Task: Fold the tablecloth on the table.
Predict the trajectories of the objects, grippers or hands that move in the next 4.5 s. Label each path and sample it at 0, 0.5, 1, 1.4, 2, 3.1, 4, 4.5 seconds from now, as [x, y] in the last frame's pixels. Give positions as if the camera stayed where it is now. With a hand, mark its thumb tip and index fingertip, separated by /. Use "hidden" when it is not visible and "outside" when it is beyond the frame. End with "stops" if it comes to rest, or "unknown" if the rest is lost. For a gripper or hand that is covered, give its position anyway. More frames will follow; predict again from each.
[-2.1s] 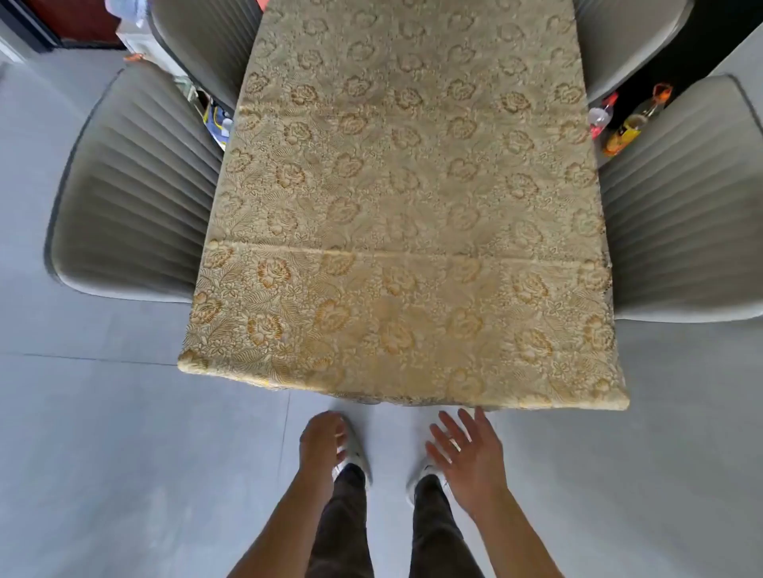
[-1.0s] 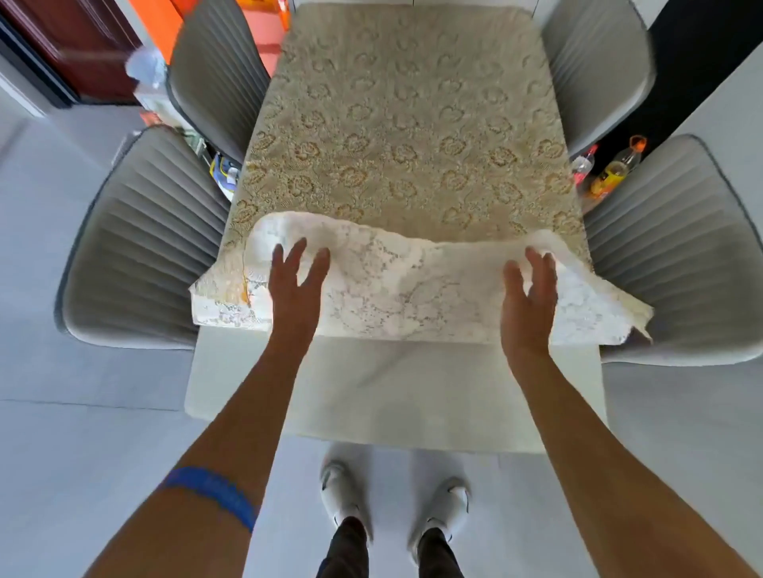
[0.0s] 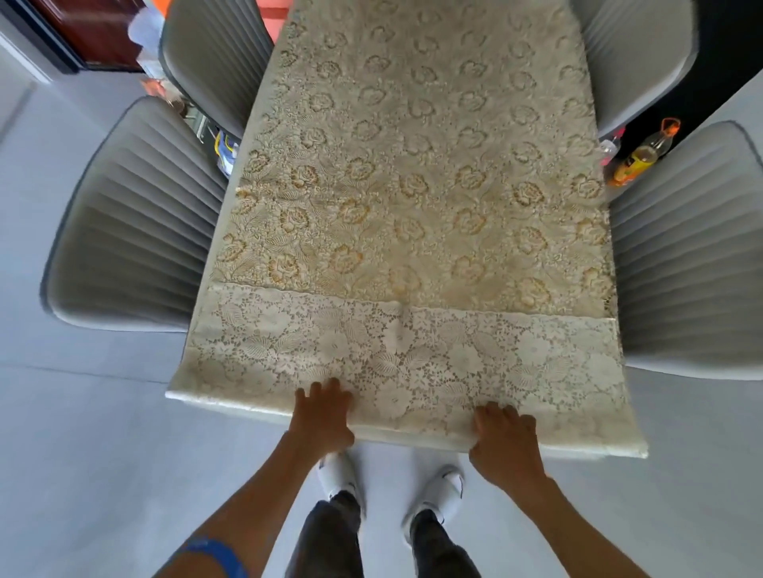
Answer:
gold and cream lace tablecloth: [415, 214] [408, 215] [412, 212] [419, 194] [416, 166] [420, 240] stops
left hand: [338, 423]/[347, 401] [345, 323]/[357, 291] [345, 309]/[350, 293] [322, 251]/[335, 246] [337, 331]/[350, 301] [350, 258]/[361, 232] [338, 243]/[341, 236] [295, 238]/[306, 235]
right hand: [488, 446]/[482, 428] [489, 347]/[483, 299] [487, 342]/[495, 332] [531, 263]/[526, 270] [483, 369]/[474, 337] [482, 272]/[486, 243] [493, 257]/[497, 235] [533, 254]/[523, 258]

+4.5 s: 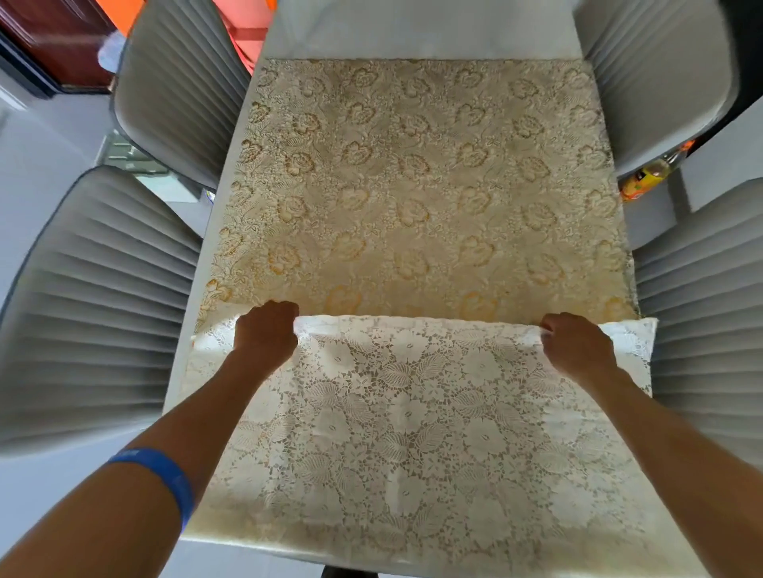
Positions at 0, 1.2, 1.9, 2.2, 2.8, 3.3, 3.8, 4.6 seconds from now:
gold and cream lace tablecloth: [417, 304] [408, 258] [408, 258] [408, 258] [408, 258] [408, 258] [432, 263] [436, 230]
left hand: [274, 329]/[288, 322] [400, 349]/[387, 299] [639, 474]/[595, 397] [630, 410]/[573, 351] [630, 331]/[570, 299] [613, 282]/[559, 257] [545, 232]/[493, 230] [537, 208]/[499, 203]
right hand: [553, 335]/[542, 337] [502, 363]/[506, 319] outside outside [698, 259]/[659, 219] [645, 213]/[610, 186] [515, 181]/[497, 168] [492, 127]/[495, 133]

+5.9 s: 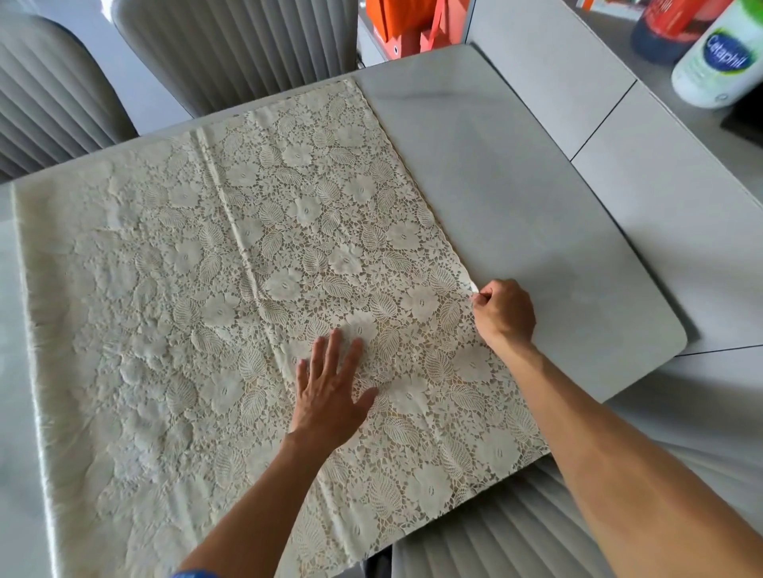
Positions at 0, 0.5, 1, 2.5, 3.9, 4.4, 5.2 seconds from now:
left hand: [378, 384]/[355, 331] [380, 389]/[359, 334] [299, 467]/[280, 412] [276, 548]/[281, 487] outside outside outside
right hand: [479, 292]/[483, 301] [447, 345]/[450, 317] [464, 419]/[480, 378] [331, 480]/[334, 456] outside outside outside

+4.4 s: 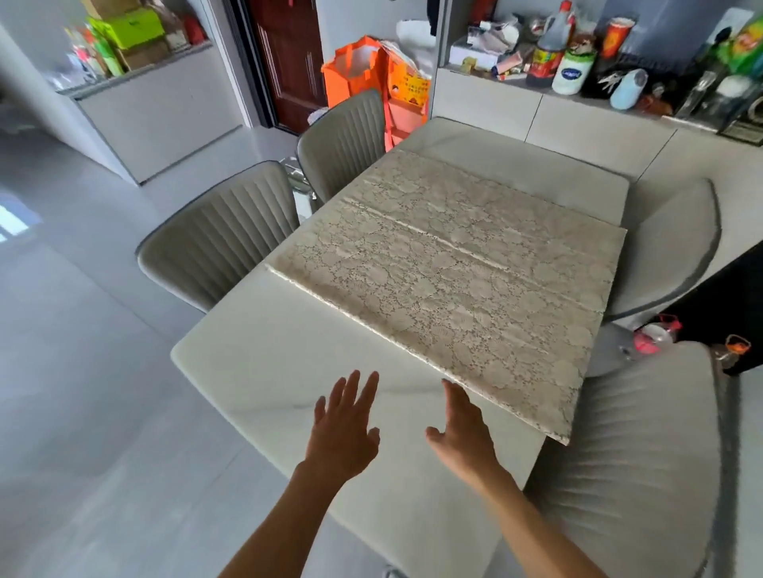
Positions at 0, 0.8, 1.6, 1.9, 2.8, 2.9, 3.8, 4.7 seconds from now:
gold and cream lace tablecloth: [465, 268] [465, 268] [447, 267] [445, 272] [391, 342] [395, 340] [391, 345] [365, 372]
left hand: [373, 417]/[368, 362] [320, 327]/[336, 302] [343, 305]/[358, 296] [345, 312]/[355, 303] [278, 332]/[291, 335] [301, 313]/[314, 315] [268, 371]/[283, 368] [287, 337]/[299, 330]
right hand: [424, 419]/[441, 372] [377, 368]/[402, 339] [455, 373]/[458, 355] [454, 381]/[460, 357] [404, 444]/[410, 428] [419, 425]/[425, 413] [335, 442]/[349, 412] [418, 426]/[420, 420]

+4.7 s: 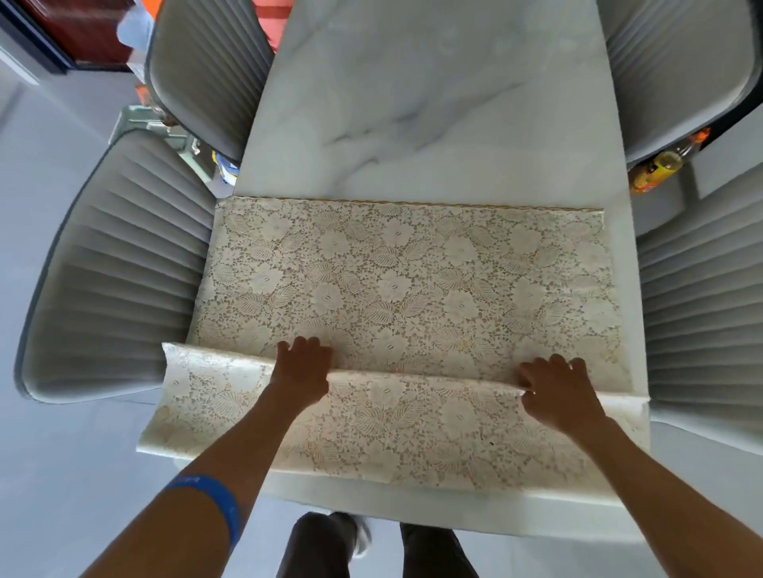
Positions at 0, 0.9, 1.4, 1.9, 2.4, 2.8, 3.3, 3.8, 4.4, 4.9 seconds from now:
gold and cream lace tablecloth: [408, 346] [396, 282] [395, 277] [429, 249] [504, 290] [502, 292] [497, 282] [479, 300] outside hidden
left hand: [320, 371]/[325, 352] [322, 210]/[328, 206] [329, 205]/[332, 194] [527, 257]/[533, 237] [561, 225]/[563, 222] [559, 230]/[564, 205] [608, 223]/[599, 220] [582, 180]/[565, 190] unknown
right hand: [530, 393]/[524, 382] [539, 222]/[532, 223] [521, 219]/[528, 206] [548, 325]/[577, 307] [551, 326]/[587, 303] [551, 326]/[585, 303] [568, 330]/[606, 305] [640, 347]/[638, 353] outside unknown

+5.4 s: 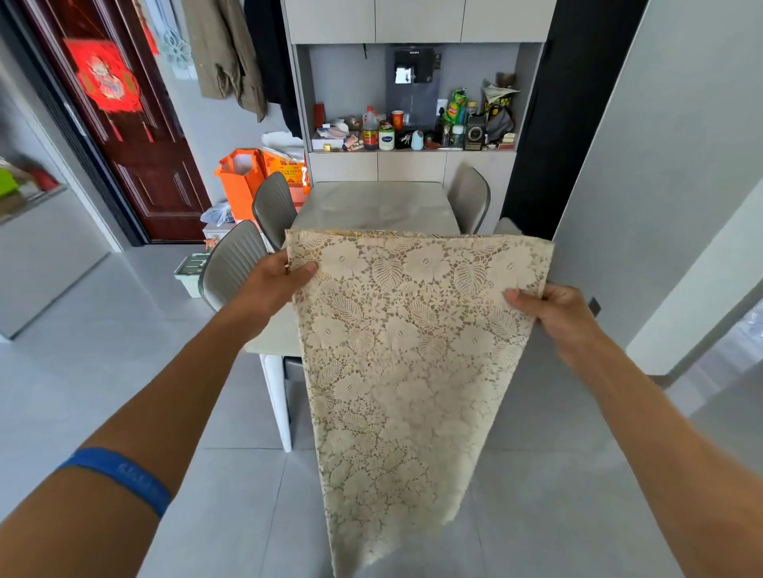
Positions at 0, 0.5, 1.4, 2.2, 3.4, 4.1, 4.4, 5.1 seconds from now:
gold and cream lace tablecloth: [405, 375] [407, 293] [366, 282] [375, 305] [381, 262] stops
left hand: [318, 266]/[324, 259] [310, 192]/[306, 188] [314, 310]/[314, 311] [337, 309]/[332, 317] [335, 299]/[331, 303] [336, 303]/[331, 303] [354, 283]/[359, 272] [367, 300]/[361, 291]
right hand: [503, 299]/[503, 293] [467, 179]/[469, 175] [432, 311]/[425, 305] [417, 314]/[418, 318] [416, 302]/[422, 302] [426, 300]/[426, 306] [425, 300]/[426, 304] [409, 293]/[413, 283]

